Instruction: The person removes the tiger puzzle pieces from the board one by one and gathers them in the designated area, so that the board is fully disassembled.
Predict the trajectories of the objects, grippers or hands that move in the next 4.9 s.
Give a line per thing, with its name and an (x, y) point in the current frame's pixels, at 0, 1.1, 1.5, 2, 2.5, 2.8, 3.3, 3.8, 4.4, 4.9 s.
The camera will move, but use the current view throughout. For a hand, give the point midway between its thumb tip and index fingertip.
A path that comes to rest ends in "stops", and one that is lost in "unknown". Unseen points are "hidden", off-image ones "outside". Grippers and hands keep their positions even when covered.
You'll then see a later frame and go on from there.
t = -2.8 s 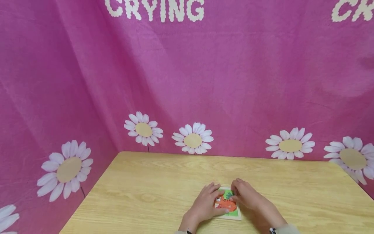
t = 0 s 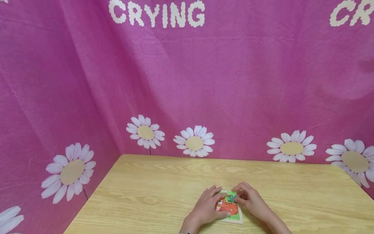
green leaf puzzle piece: (231, 197) (234, 198) (236, 198) (240, 197) (246, 198) (248, 198) stops
right hand: (233, 192) (236, 192) (238, 191) (242, 192) (247, 193) stops

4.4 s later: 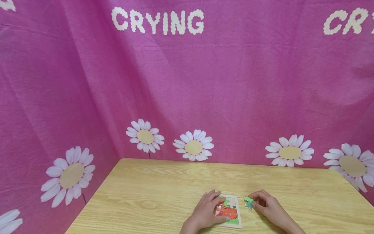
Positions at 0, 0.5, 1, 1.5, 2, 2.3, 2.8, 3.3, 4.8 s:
right hand: (249, 197) (249, 197) (247, 196) (238, 200) (231, 203) stops

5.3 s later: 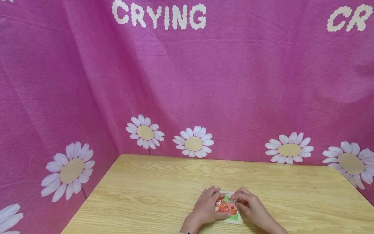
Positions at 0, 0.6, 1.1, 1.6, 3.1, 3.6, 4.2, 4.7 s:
orange tiger-back puzzle piece: (231, 206) (235, 204) (239, 203) (245, 203) (261, 202) stops
right hand: (232, 198) (237, 196) (240, 196) (246, 195) (261, 194) stops

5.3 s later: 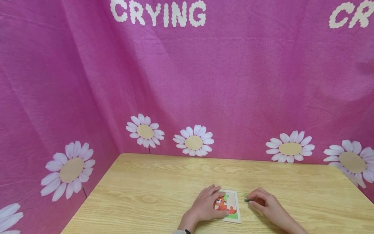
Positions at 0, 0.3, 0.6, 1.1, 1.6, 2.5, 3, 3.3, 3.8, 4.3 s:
orange and green corner puzzle piece: (233, 214) (233, 214) (233, 214) (232, 213) (232, 213) (233, 212) (236, 210) (239, 210) (246, 208) (256, 206)
right hand: (247, 196) (240, 201) (234, 204) (232, 207) (233, 206) (234, 203) (237, 201) (240, 201) (247, 199) (256, 197)

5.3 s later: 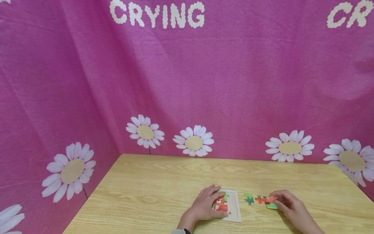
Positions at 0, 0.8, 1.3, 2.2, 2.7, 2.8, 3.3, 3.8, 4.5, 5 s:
right hand: (270, 193) (276, 192) (276, 193) (276, 193) (273, 191) (271, 190) (255, 190) (232, 191) (225, 190) (224, 191)

